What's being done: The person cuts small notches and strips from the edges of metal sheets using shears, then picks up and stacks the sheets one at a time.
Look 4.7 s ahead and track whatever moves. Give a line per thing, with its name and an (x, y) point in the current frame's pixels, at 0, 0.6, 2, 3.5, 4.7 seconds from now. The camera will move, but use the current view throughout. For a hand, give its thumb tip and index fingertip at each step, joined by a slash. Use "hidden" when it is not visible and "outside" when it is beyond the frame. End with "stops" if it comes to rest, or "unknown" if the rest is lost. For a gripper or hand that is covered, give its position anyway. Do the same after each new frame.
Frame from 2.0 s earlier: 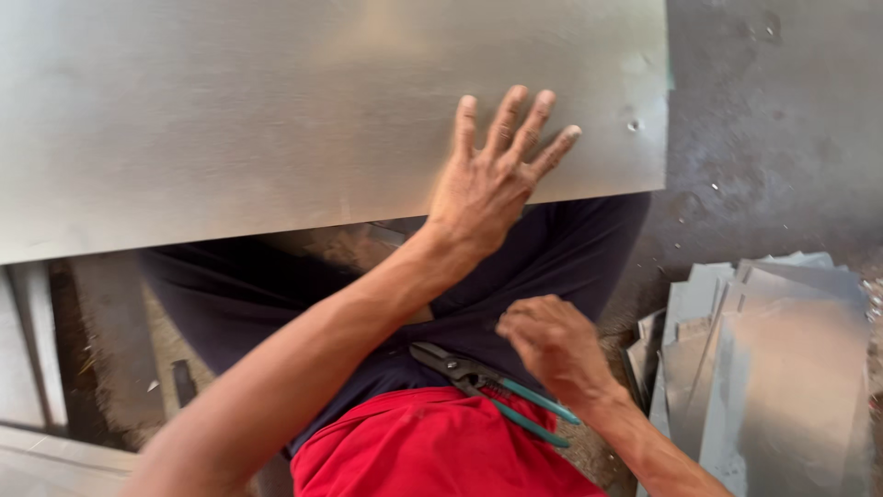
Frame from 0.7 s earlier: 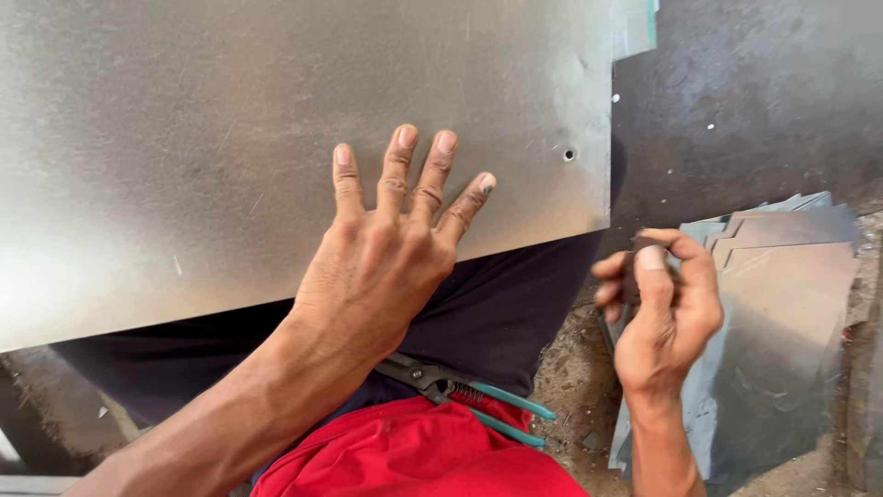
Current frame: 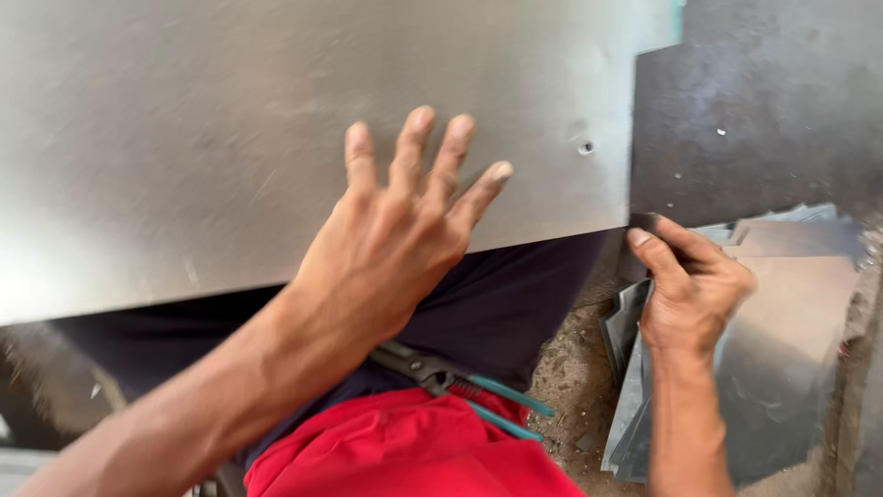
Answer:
large shiny metal sheet: (317, 138) (273, 194) (190, 305) (238, 265) (217, 163)
teal-handled metal shears: (453, 382) (496, 374) (508, 266) (496, 321) (600, 277)
small dark metal template: (643, 224) (534, 256) stops
left hand: (407, 231)/(488, 160) (412, 258)/(432, 258) (218, 392)/(254, 374) (379, 315)/(391, 297) (527, 173)/(521, 153)
right hand: (603, 240)/(609, 225) (522, 422)/(521, 386) (546, 335)/(532, 315) (438, 407)/(424, 379) (567, 358)/(561, 352)

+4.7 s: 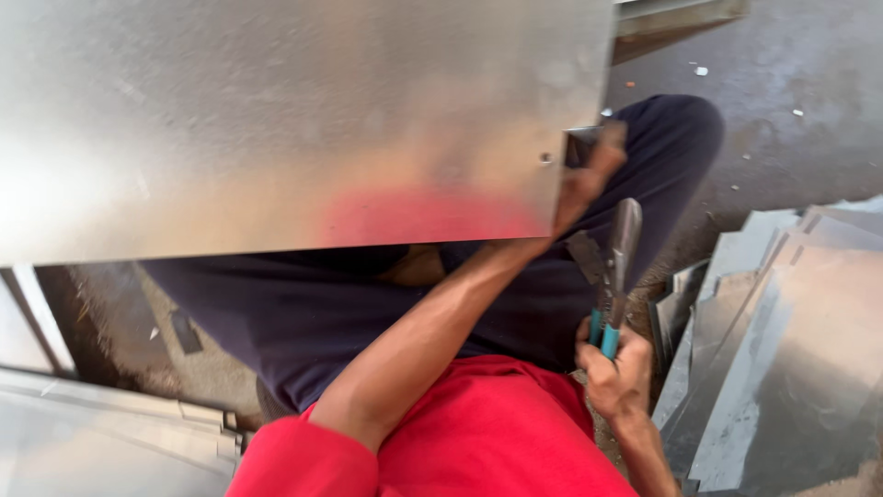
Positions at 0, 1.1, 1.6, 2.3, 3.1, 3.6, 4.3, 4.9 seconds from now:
large shiny metal sheet: (304, 124) (370, 101) (361, 118) (317, 177) (320, 182) (266, 194) (325, 172) (293, 186)
teal-handled metal shears: (615, 283) (554, 253) (547, 279) (523, 238) (506, 241) (557, 289) (531, 268) (558, 303)
left hand: (584, 171)/(576, 154) (559, 195)/(556, 184) (545, 200)/(541, 192) (369, 267)/(360, 242) (374, 289)/(376, 265) (388, 255)/(403, 245) (502, 215)/(504, 209) (429, 220)/(443, 211)
right hand: (586, 348)/(580, 344) (507, 323)/(492, 304) (503, 357)/(489, 331) (582, 283)/(548, 263) (552, 272)/(550, 266) (565, 377)/(538, 342) (508, 346)/(493, 330) (562, 380)/(550, 337)

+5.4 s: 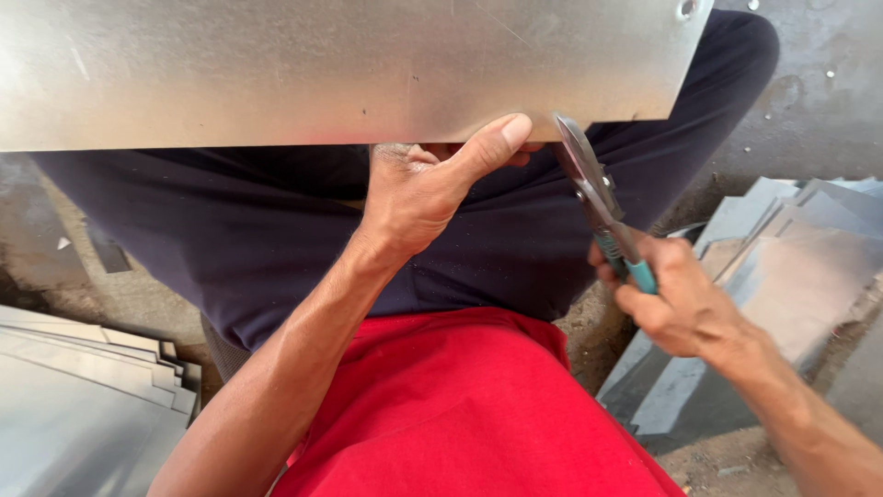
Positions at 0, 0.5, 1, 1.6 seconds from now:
large shiny metal sheet: (345, 69) (360, 64) (367, 60) (368, 39)
teal-handled metal shears: (604, 210) (567, 225) (632, 209) (624, 197)
left hand: (509, 131)/(514, 115) (568, 132)/(567, 114) (548, 115)/(564, 111) (568, 113)/(566, 100)
right hand: (622, 291)/(606, 270) (503, 337)/(492, 285) (634, 294)/(619, 269) (625, 307)/(606, 260)

